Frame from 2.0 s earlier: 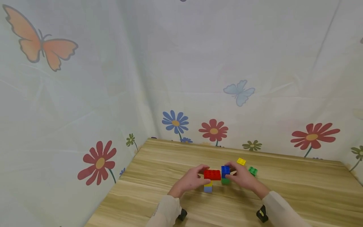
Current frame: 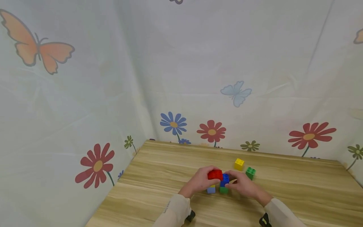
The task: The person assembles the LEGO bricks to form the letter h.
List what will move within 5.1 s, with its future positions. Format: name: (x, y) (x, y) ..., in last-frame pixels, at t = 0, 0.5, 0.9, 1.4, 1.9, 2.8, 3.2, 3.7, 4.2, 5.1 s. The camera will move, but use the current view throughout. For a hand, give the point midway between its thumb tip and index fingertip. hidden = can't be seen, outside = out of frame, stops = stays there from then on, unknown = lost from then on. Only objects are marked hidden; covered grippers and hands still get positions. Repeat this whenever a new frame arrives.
right hand: (218, 178) (218, 178) (219, 179) (218, 178) (219, 179) (219, 179) (219, 179) (219, 179) (219, 178) (228, 174)

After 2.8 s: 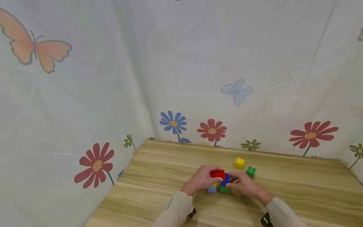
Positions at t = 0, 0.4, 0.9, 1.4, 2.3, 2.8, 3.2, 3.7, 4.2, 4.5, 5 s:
green square brick: (251, 172) (251, 172) (251, 172) (251, 172) (251, 172) (251, 172) (250, 172) (251, 172) (250, 173) (248, 172) (244, 171)
left hand: (219, 174) (219, 173) (219, 173) (212, 173) stops
right hand: (219, 179) (219, 179) (219, 178) (219, 178) (228, 173) (239, 168) (242, 168) (243, 169) (244, 170) (242, 170) (237, 169)

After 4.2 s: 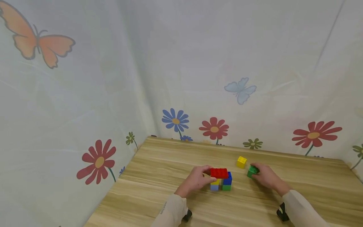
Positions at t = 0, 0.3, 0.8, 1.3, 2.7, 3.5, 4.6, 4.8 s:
green square brick: (252, 172) (251, 171) (247, 170) (242, 167) (218, 166) stops
right hand: (246, 169) (244, 168) (239, 167) (235, 164) (211, 164) (210, 166) stops

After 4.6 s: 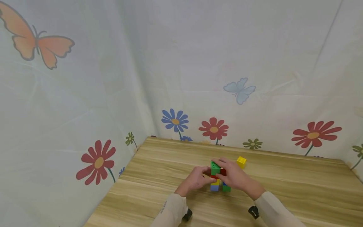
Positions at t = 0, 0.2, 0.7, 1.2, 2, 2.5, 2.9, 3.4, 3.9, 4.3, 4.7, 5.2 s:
right hand: (209, 167) (209, 167) (209, 167) (209, 167) (211, 166) (222, 163) (233, 159) (235, 160) (235, 160) (234, 160) (233, 161) (232, 162)

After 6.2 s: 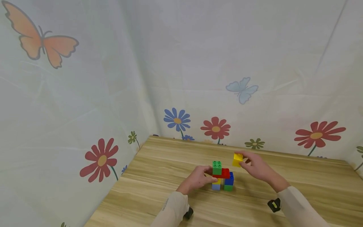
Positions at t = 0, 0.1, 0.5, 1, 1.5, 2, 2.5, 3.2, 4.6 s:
yellow square brick: (238, 160) (237, 159) (230, 158) (224, 158) (221, 157) (218, 159) stops
right hand: (231, 157) (230, 156) (224, 155) (218, 155) (215, 154) (211, 156) (210, 156) (210, 158) (211, 159)

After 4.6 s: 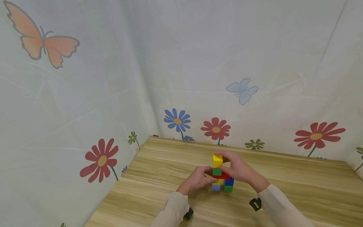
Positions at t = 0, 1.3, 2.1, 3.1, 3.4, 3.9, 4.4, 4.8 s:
green square brick: (217, 172) (217, 172) (217, 172) (217, 172) (217, 172) (218, 172) (220, 170) (222, 166)
yellow square brick: (217, 161) (217, 162) (217, 162) (217, 162) (218, 162) (218, 162) (220, 160) (222, 155)
right hand: (211, 160) (211, 161) (211, 161) (211, 160) (215, 161) (223, 173) (225, 174) (226, 172)

